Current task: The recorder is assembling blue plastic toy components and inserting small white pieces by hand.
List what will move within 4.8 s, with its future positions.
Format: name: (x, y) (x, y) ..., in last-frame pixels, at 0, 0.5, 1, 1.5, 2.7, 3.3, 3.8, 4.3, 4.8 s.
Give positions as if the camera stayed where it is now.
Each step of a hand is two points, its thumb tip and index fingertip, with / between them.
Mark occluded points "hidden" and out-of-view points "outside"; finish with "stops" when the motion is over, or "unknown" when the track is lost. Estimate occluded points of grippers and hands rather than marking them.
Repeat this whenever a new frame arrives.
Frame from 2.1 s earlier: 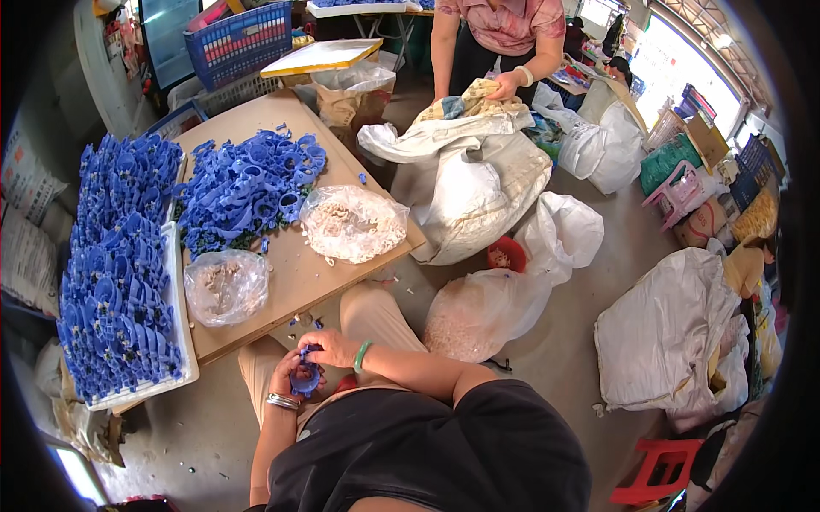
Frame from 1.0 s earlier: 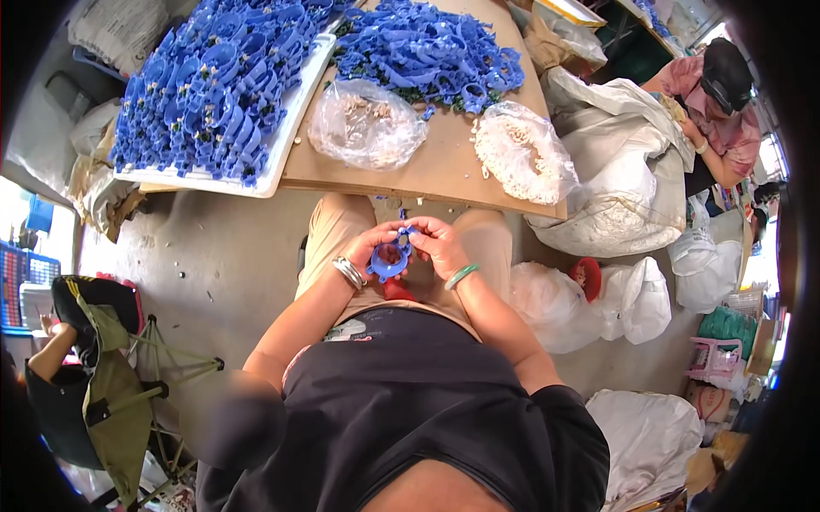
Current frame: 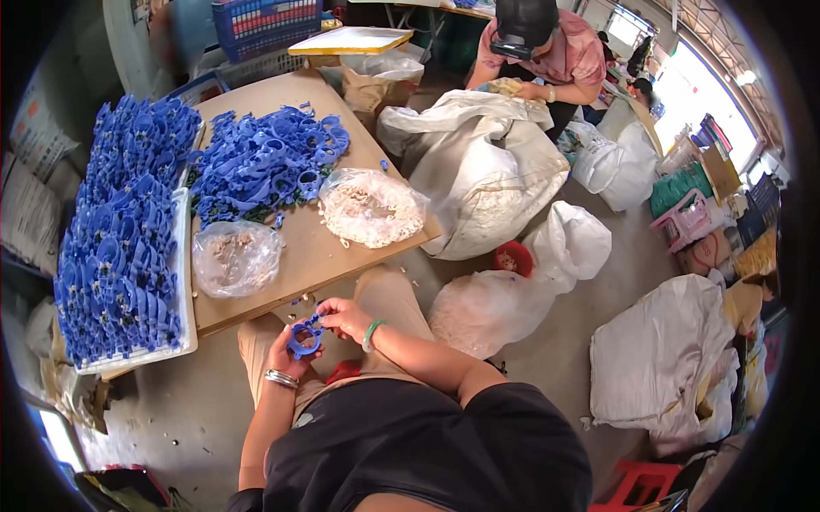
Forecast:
blue plastic ring-shaped toy component: (305, 337) (301, 331) (295, 329) (296, 322) (299, 318) (314, 339) (298, 340) (294, 339) (290, 334)
left hand: (285, 326)/(304, 320) (281, 329)/(299, 317) (284, 331)/(290, 316) (270, 328)/(287, 314) (290, 332)/(290, 311) (279, 324)/(305, 319) (279, 327)/(293, 317) (275, 329)/(288, 317) (268, 324)/(284, 314)
right hand: (321, 319)/(319, 314) (318, 317)/(312, 313) (314, 319)/(316, 319) (316, 315)/(317, 314) (326, 306)/(325, 305) (328, 313)/(324, 314) (304, 221)/(298, 217) (282, 217)/(271, 212) (280, 205)/(279, 200)

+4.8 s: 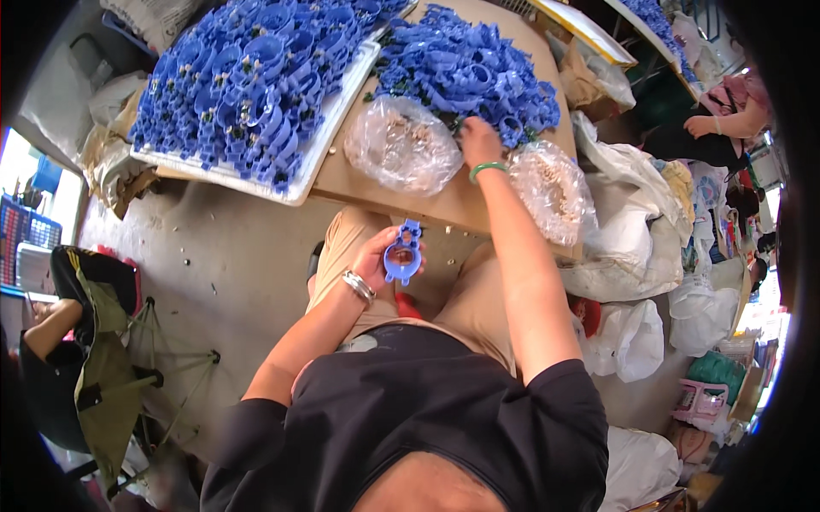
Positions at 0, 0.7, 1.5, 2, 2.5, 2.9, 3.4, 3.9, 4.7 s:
small dark green plastic piece: hidden (423, 235) (440, 223) (424, 234) (421, 238) (420, 240) (419, 244) (418, 244) (422, 257)
left hand: (392, 230)/(410, 230) (398, 226)/(415, 224) (397, 227)/(416, 230) (400, 232)/(417, 232) (395, 226)/(419, 233) (395, 228)/(418, 237) (394, 225)/(419, 241) (388, 223)/(416, 239) (389, 223)/(422, 247)
right hand: (465, 129)/(466, 124) (433, 237)/(429, 231) (449, 227)/(446, 222) (430, 241)/(431, 233) (428, 247)/(427, 243) (428, 254)/(423, 250) (429, 252)/(425, 250) (430, 256)/(424, 249) (434, 249)/(431, 236)

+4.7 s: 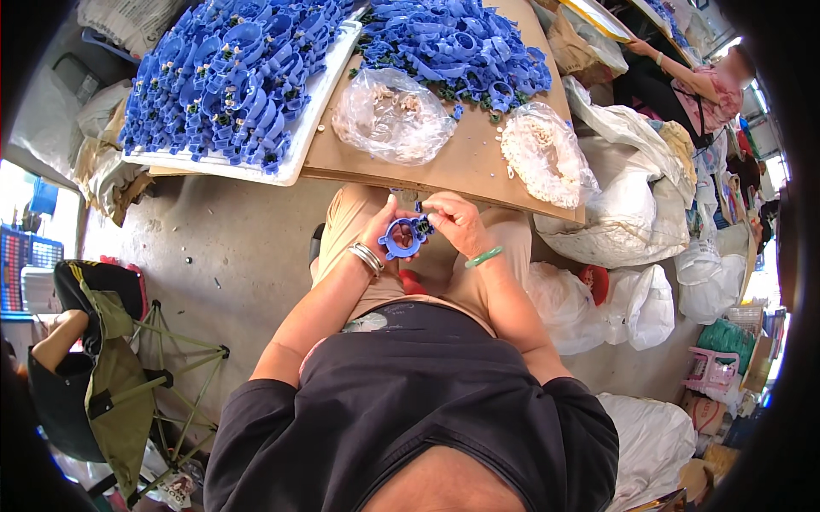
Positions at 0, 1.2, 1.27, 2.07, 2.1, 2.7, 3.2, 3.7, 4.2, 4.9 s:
blue plastic ring-shaped toy component: (406, 236) (408, 195) (408, 196) (412, 205) (413, 204) (409, 198) stops
small dark green plastic piece: (423, 227) (403, 212) stops
left hand: (387, 194)/(422, 216) (389, 200)/(405, 193) stops
right hand: (435, 218)/(430, 204) (440, 197)/(439, 187) (442, 182)/(440, 175) (410, 154)/(406, 145) (410, 156)/(405, 143) (467, 138)/(465, 134) (457, 139)/(457, 136) (403, 128)/(397, 122) (379, 130)/(377, 129) (409, 112)/(410, 108)

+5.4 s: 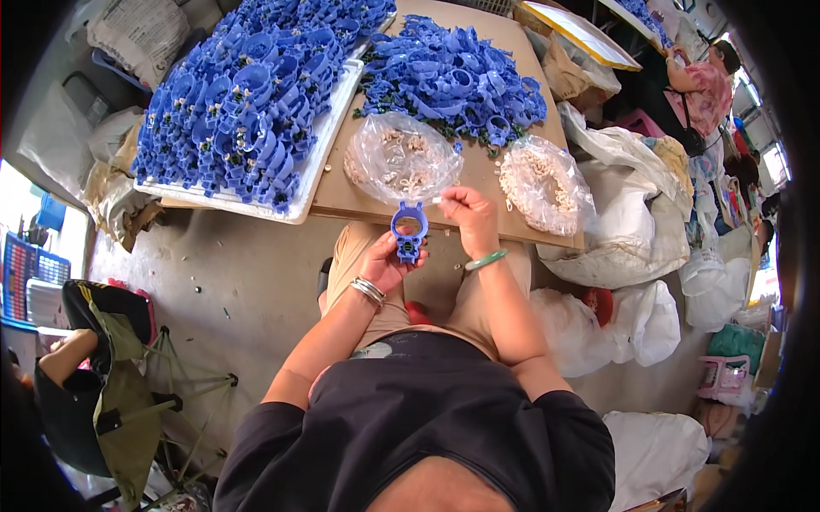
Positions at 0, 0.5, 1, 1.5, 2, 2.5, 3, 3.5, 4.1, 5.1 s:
small pinkish-white plastic piece: (437, 201) (407, 241) (408, 240) (406, 242) (410, 243) (408, 243) (408, 246) (408, 255) (410, 252) (413, 248)
right hand: (445, 201)/(443, 194) (416, 243)/(415, 239) (416, 245)/(416, 241) (414, 248)/(415, 241) (416, 247)/(420, 246) (413, 245)/(421, 247) (415, 247)/(416, 244) (507, 188)/(507, 186) (538, 176)/(536, 172) (449, 239)/(448, 236)

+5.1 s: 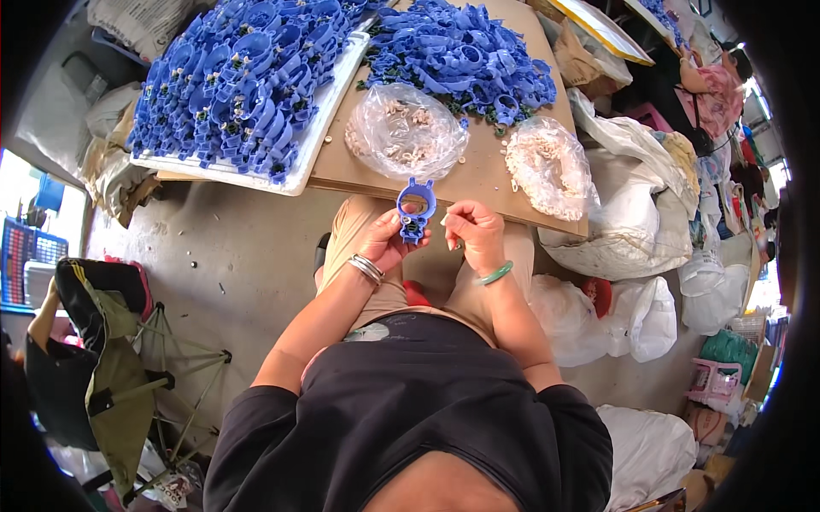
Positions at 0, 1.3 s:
small white plastic peg: (445, 221) (423, 228)
right hand: (450, 217)/(450, 213) (429, 226)/(434, 225)

